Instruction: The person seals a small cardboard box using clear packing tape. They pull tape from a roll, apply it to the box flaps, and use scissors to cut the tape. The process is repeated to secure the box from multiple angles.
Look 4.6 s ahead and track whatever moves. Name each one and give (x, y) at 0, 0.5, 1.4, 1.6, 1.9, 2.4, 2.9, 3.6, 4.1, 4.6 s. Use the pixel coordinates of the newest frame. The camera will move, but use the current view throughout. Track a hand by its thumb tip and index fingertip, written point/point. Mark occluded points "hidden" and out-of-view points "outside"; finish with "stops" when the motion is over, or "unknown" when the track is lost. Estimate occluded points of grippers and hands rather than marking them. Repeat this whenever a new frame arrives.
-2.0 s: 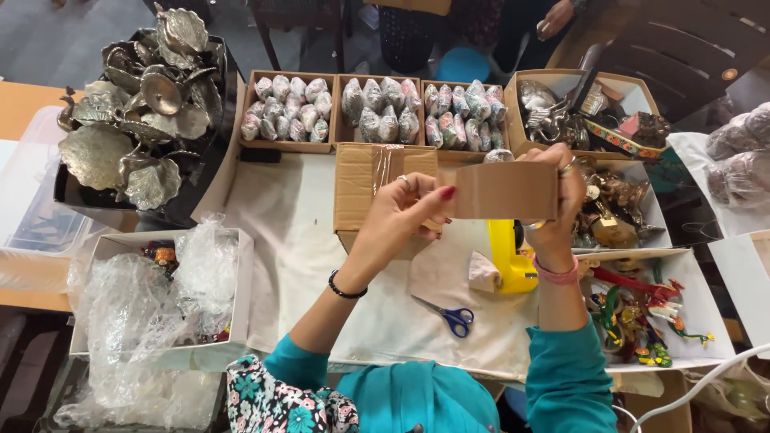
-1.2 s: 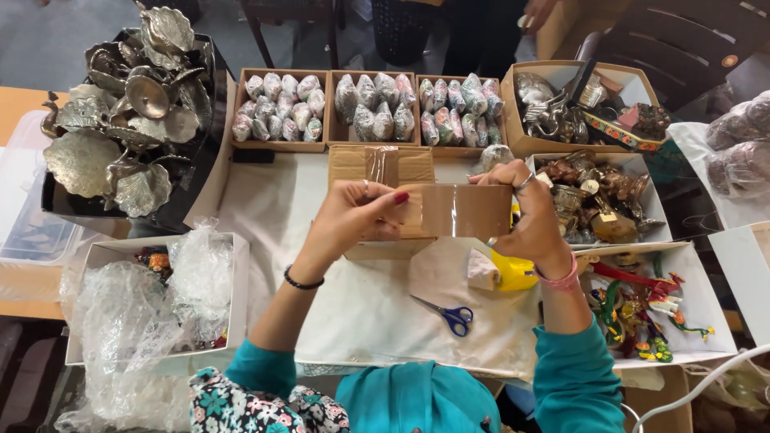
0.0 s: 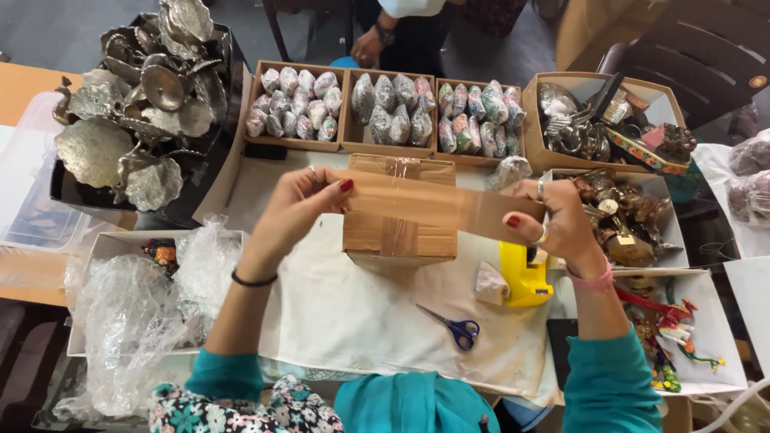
brown packing tape roll: (505, 218) (499, 222) (524, 205) (521, 204) (519, 203) (512, 212) (514, 213) (514, 215) (513, 217) (502, 218)
left hand: (346, 184)/(351, 190) (338, 169)/(345, 182) (292, 167)/(298, 175) (291, 170)/(296, 177) (291, 171)/(295, 178) (306, 183)/(313, 189) (312, 183)/(316, 189) (316, 184)/(321, 191) (317, 186)/(323, 191) (325, 189)/(336, 197)
right hand: (506, 217)/(519, 203) (496, 231)/(511, 224) (495, 198)/(518, 200) (499, 197)/(522, 202) (494, 196)/(524, 204) (494, 199)/(520, 202) (499, 200)/(526, 204) (497, 201)/(525, 203) (497, 202)/(523, 208) (490, 201)/(508, 209)

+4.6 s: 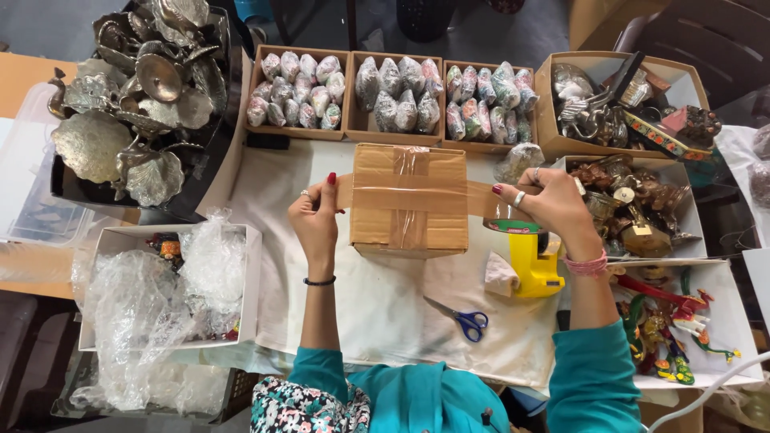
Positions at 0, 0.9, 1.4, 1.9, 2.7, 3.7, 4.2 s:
brown packing tape roll: (514, 208) (508, 215) (503, 214) (497, 211) (498, 215) (495, 211) (505, 215)
small cardboard box: (410, 200) (410, 200) (422, 201) (412, 197) (426, 201) (422, 190) (427, 195)
left hand: (330, 178)/(341, 186) (350, 201)/(357, 197) (446, 228)/(437, 186) (421, 213)/(377, 164) (449, 218)/(434, 170) (477, 178)/(475, 144) (480, 182)/(479, 147)
right hand: (502, 191)/(520, 198) (484, 195)/(505, 201) (483, 194)/(505, 200) (481, 193)/(506, 200) (477, 192)/(497, 206) (504, 209)/(504, 212) (500, 209)/(503, 210)

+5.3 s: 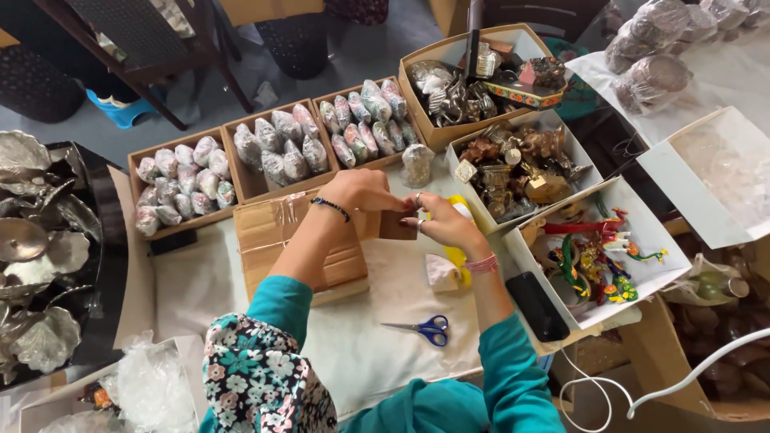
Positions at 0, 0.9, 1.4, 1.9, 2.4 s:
brown packing tape roll: (398, 224) (411, 216) (408, 199) (387, 219) (397, 225)
blue-handled scissors: (420, 328) (420, 328) (423, 333) (411, 310) (402, 298)
left hand: (402, 210)/(376, 204) (402, 210)/(404, 199) (394, 196)/(392, 186) (386, 211)/(381, 197) (397, 221)/(392, 213)
right hand: (404, 222)/(404, 206) (419, 239)/(435, 213) (438, 344)/(438, 328) (416, 333)/(405, 333) (406, 323)/(399, 327)

